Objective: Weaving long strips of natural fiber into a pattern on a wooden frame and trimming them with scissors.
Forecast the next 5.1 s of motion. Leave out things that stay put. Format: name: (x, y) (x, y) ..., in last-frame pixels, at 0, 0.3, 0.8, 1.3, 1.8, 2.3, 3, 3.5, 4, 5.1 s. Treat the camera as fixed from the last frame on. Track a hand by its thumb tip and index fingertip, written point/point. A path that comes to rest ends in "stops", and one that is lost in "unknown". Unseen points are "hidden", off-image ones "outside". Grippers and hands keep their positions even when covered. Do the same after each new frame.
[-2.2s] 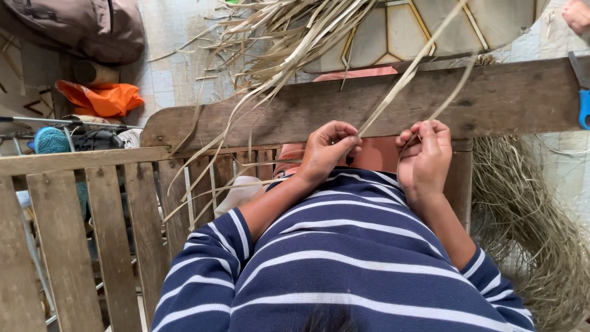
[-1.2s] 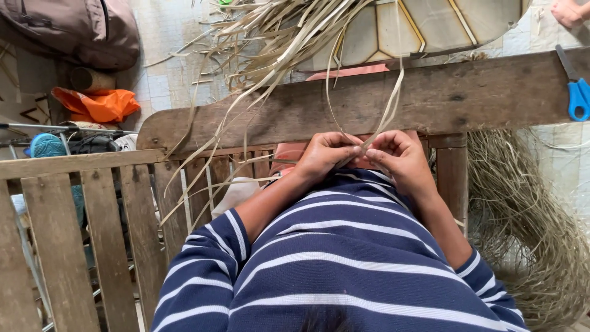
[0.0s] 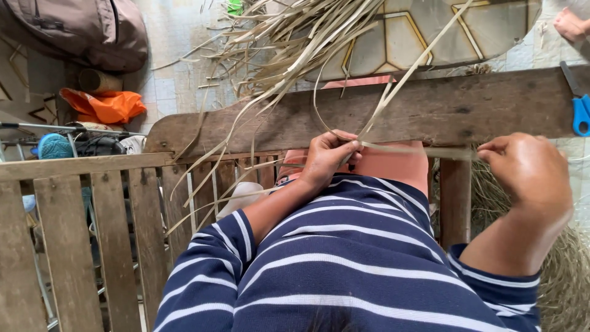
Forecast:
partly woven fiber strips: (361, 142) (369, 150) (366, 149) (365, 147) (362, 145) (364, 145) (312, 183) (361, 170) (359, 176) (348, 176)
bundle of flat fiber strips: (304, 33) (304, 33) (304, 33) (304, 33) (304, 33) (304, 33) (304, 33) (304, 33) (304, 33) (358, 10)
left hand: (358, 143)/(356, 140) (367, 152)/(366, 146) (366, 151)/(367, 149) (366, 151)/(365, 145) (360, 147)/(361, 140) (362, 151)/(363, 143) (354, 161)/(356, 144) (369, 160)/(370, 151) (367, 162)/(370, 152) (359, 175)/(366, 174)
right hand: (482, 153)/(481, 157) (368, 143)/(365, 137) (355, 133)/(355, 129) (365, 135)/(380, 133) (371, 141)/(377, 139) (360, 139)/(370, 141) (273, 211)/(279, 206) (315, 93)/(309, 89) (285, 82)/(278, 80) (402, 21)/outside

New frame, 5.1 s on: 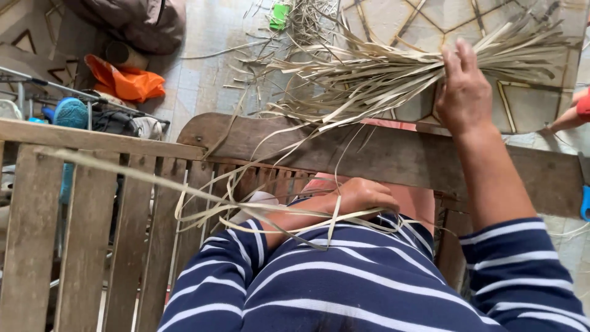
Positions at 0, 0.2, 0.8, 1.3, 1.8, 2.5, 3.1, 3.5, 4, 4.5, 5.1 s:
partly woven fiber strips: (380, 211) (376, 205) (383, 215) (372, 205) (398, 192) (401, 198) (394, 189) (396, 195) (392, 215) (397, 222) (398, 213)
bundle of flat fiber strips: (429, 66) (444, 40) (445, 68) stops
single long fiber strip: hidden hidden (407, 91) (488, 182) (515, 228) (453, 208) (507, 188) (491, 184) (489, 130) (505, 146) (477, 140)
left hand: (392, 212)/(398, 213) (388, 205)/(396, 202) (391, 212)/(401, 212) (383, 198)/(384, 192) (398, 195)/(403, 192) (399, 205)/(405, 200) (403, 195)/(403, 189) (395, 199)/(401, 193) (390, 220)/(394, 213) (396, 223)/(397, 226) (395, 213)/(401, 213)
right hand: (457, 83)/(445, 46) (507, 40)/(481, 18) (430, 91)/(417, 90) (396, 222)/(376, 204) (429, 201)/(431, 201) (413, 191)/(415, 189) (392, 207)/(395, 192) (410, 207)/(402, 178) (483, 117)/(455, 131) (537, 106)/(501, 126) (571, 107)/(531, 117)

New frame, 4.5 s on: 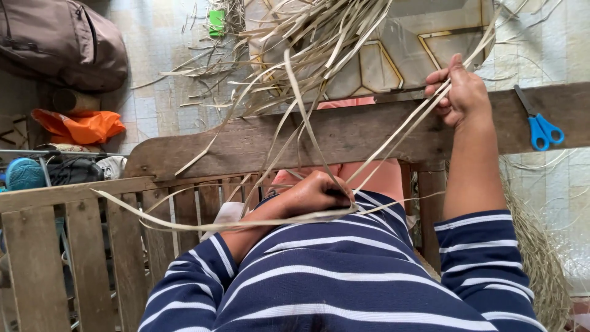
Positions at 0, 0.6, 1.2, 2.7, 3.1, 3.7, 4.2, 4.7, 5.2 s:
partly woven fiber strips: (353, 201) (351, 192) (351, 189) (342, 166) (342, 164) (344, 170) (349, 160) (350, 158) (352, 155)
single long fiber strip: (433, 100) (406, 101) (392, 99) hidden hidden hidden hidden hidden hidden
left hand: (350, 203)/(353, 205) (347, 193)/(354, 191) (352, 195)/(357, 188) (340, 172)/(340, 169) (342, 170)/(339, 169) (343, 174)/(344, 169) (351, 163)/(351, 163) (351, 161)/(349, 161) (350, 158)/(349, 154)
right hand: (456, 51)/(430, 80) (482, 45)/(456, 64) (363, 147)/(365, 159) (398, 146)/(399, 148) (354, 173)/(358, 178) (348, 164)/(350, 163) (369, 141)/(375, 144) (377, 130)/(387, 134) (372, 131)/(378, 137)

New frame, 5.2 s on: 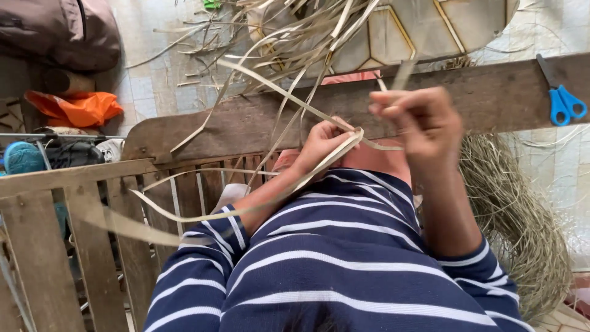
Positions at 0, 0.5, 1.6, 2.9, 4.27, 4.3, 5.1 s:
partly woven fiber strips: (359, 134) (360, 138) (361, 135) (372, 158) (362, 135) stops
left hand: (356, 137)/(355, 133) (359, 138)/(360, 134) (362, 135)/(358, 136) (366, 151)/(363, 152) (365, 136)/(359, 137) (366, 136)/(360, 136) (359, 135)/(355, 134)
right hand: (383, 106)/(389, 113) (378, 131)/(388, 135) (450, 93)/(443, 98) (357, 113)/(364, 120) (362, 127)/(368, 132) (362, 127)/(367, 133) (363, 135)/(367, 131)

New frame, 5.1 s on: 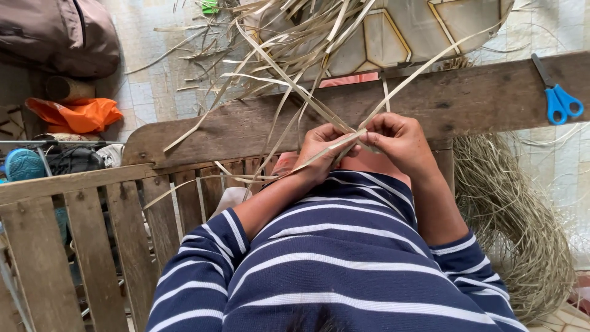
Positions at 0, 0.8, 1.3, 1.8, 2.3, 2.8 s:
partly woven fiber strips: (360, 133) (349, 130) (356, 141) (355, 134) (359, 144) (360, 145)
left hand: (357, 137)/(353, 137) (351, 132)/(349, 130) (355, 142)/(354, 142) (354, 134)/(354, 132) (360, 148)/(359, 143) (360, 150)/(361, 144)
right hand: (362, 137)/(365, 133) (385, 180)/(388, 180) (438, 42)/(431, 49) (374, 182)/(381, 189) (361, 145)/(370, 145) (360, 145)/(360, 135)

